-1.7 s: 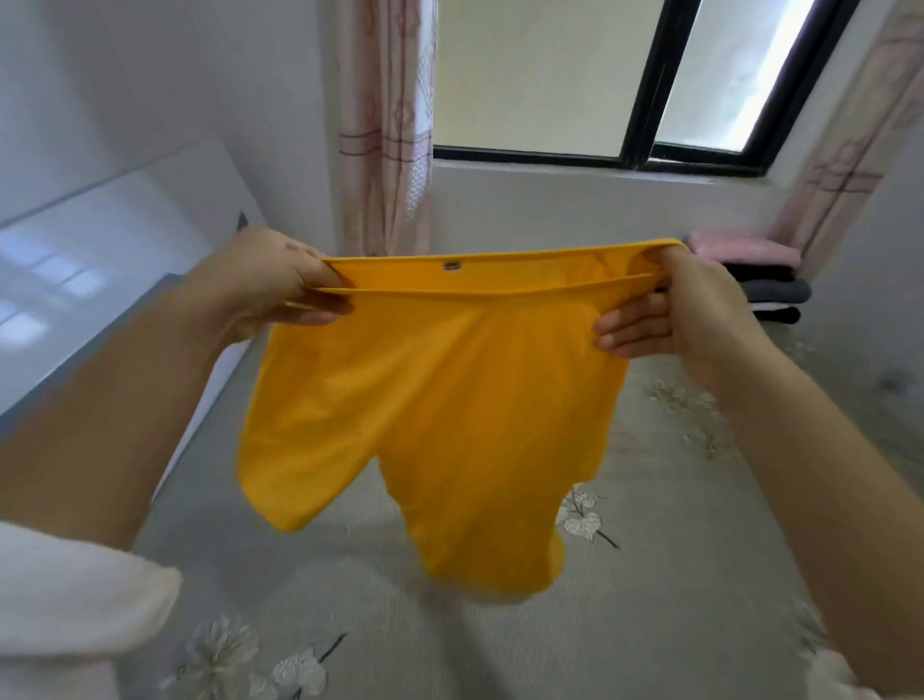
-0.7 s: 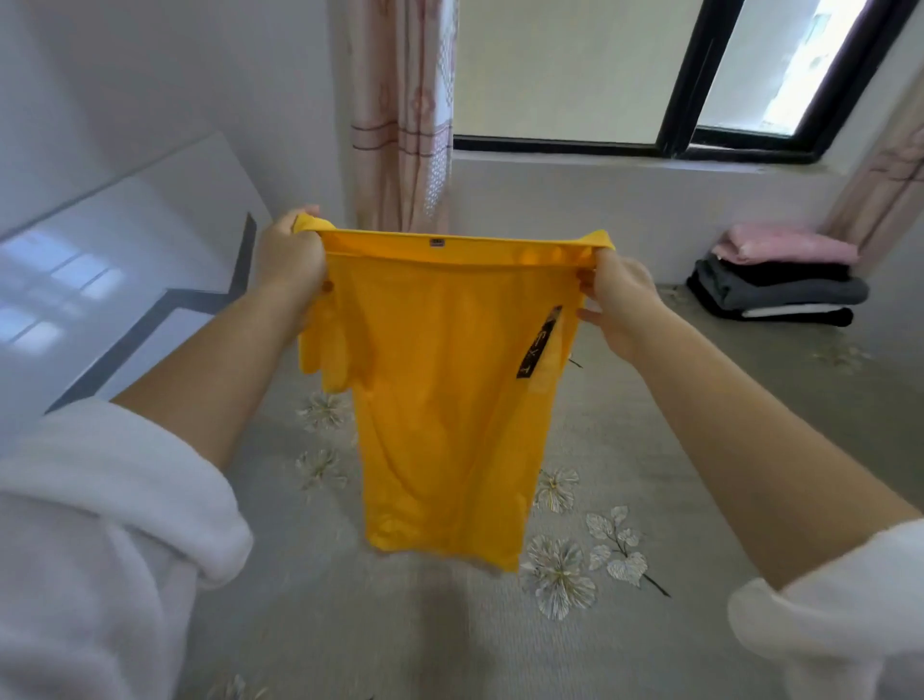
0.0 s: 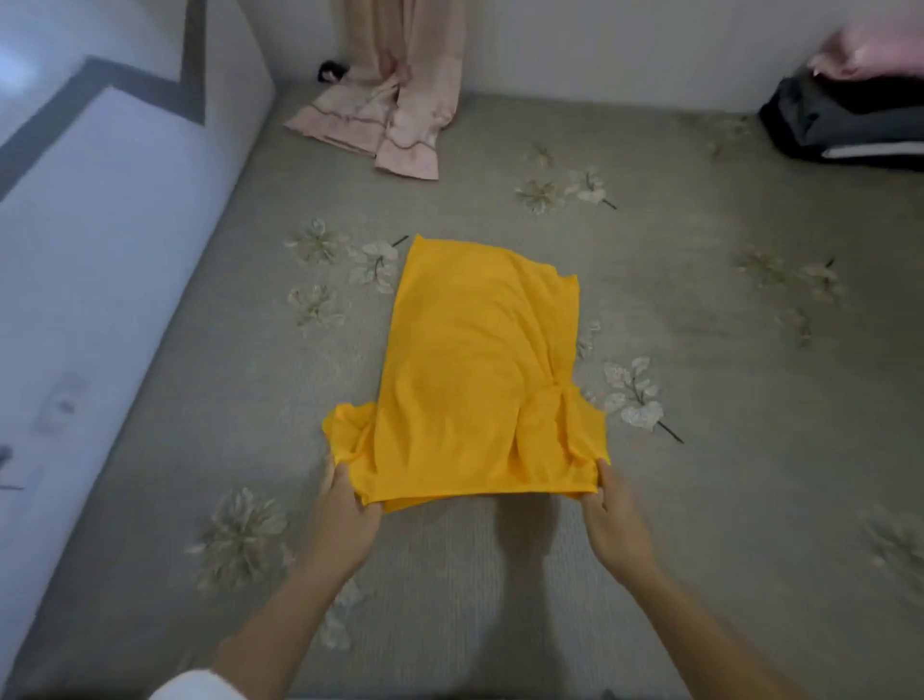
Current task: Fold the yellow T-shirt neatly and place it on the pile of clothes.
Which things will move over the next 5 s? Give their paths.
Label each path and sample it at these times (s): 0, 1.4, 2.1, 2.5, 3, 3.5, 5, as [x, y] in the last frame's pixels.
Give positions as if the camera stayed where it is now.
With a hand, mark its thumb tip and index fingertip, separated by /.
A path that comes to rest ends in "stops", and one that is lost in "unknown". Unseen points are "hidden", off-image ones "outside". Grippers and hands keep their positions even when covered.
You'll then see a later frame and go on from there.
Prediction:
yellow T-shirt: [474, 378] [587, 415] [665, 164] [604, 316] [524, 418] stops
left hand: [372, 491]/[361, 462] [385, 282]/[391, 280] outside [483, 371]/[466, 363] [451, 555]/[432, 557] [636, 598]/[643, 546] [417, 470]/[408, 464]
right hand: [586, 485]/[578, 472] [711, 345]/[735, 366] outside [777, 371]/[755, 331] [695, 530]/[686, 509] [707, 470]/[713, 477] [542, 528]/[541, 474]

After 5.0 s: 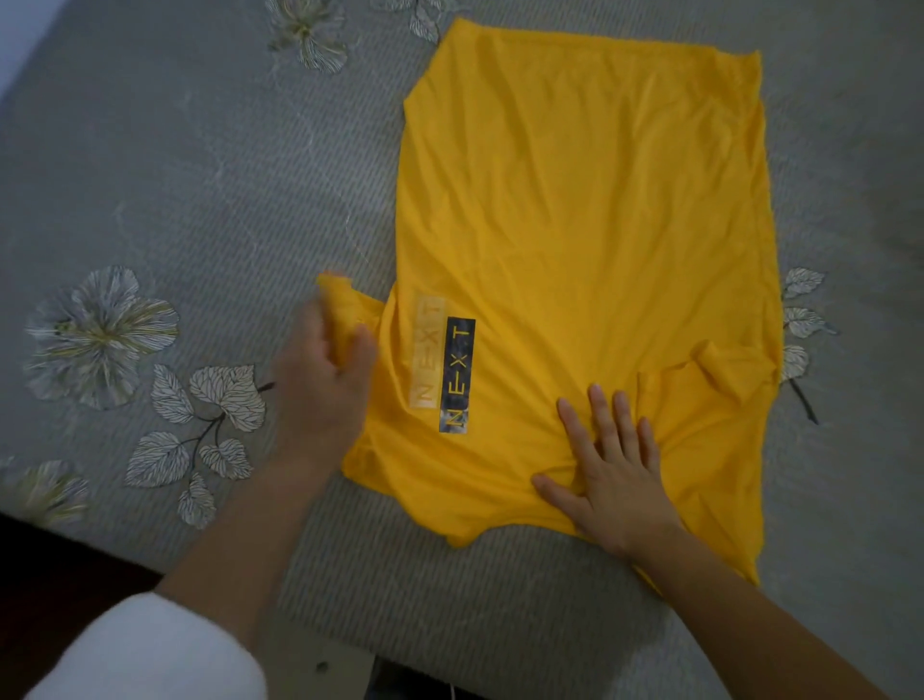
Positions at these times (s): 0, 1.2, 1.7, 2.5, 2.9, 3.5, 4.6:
yellow T-shirt: [577, 289] [592, 293] [601, 420] [601, 306] [588, 312] [573, 405] [569, 406]
left hand: [361, 323]/[351, 308] [445, 487]/[454, 473] [471, 482]/[459, 498] [502, 270]/[478, 224] [438, 355]/[383, 345] [351, 446]/[341, 451] [478, 201]/[473, 214]
right hand: [541, 475]/[569, 396] [721, 516]/[701, 525] [769, 522]/[791, 524] [710, 291]/[737, 247] [743, 407]/[773, 416] [766, 568]/[783, 556] [713, 268]/[701, 269]

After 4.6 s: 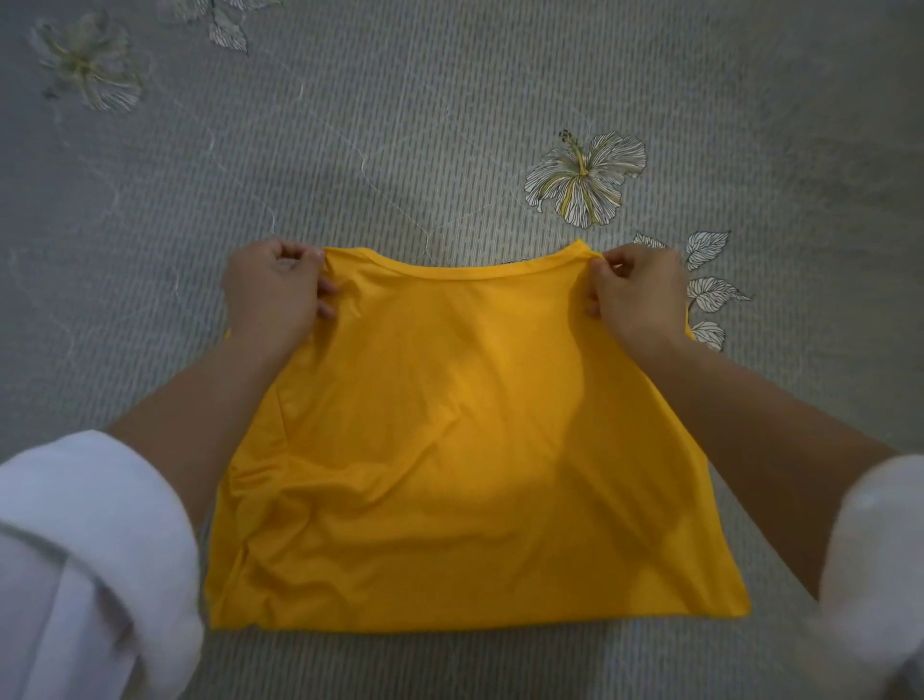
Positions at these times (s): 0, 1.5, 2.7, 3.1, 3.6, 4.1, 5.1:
yellow T-shirt: [469, 445] [447, 443] [301, 473] [287, 545] [268, 577] hidden hidden
left hand: [312, 237]/[316, 250] [627, 569]/[627, 491] [187, 571]/[184, 559] [84, 530]/[91, 551] [106, 597]/[103, 561] unknown
right hand: [600, 256]/[590, 257] [637, 330]/[645, 316] [442, 461]/[454, 467] [418, 411]/[447, 398] [397, 483]/[412, 453] unknown

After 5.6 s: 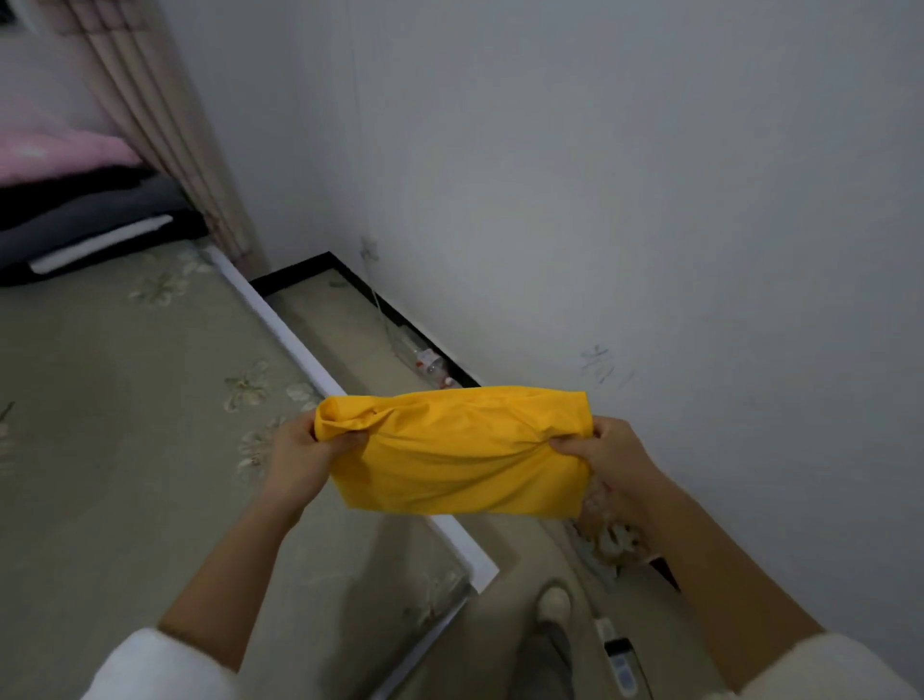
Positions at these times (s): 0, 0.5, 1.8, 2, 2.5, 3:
yellow T-shirt: [462, 450] [462, 312] [188, 134] [137, 121] outside [28, 141]
left hand: [363, 429]/[356, 417] [391, 323]/[386, 311] [127, 151]/[120, 133] [67, 127]/[60, 113] outside outside
right hand: [550, 444]/[551, 428] [516, 291]/[510, 283] [224, 117]/[220, 117] [177, 106]/[171, 108] [67, 98]/[59, 90] [69, 121]/[69, 121]

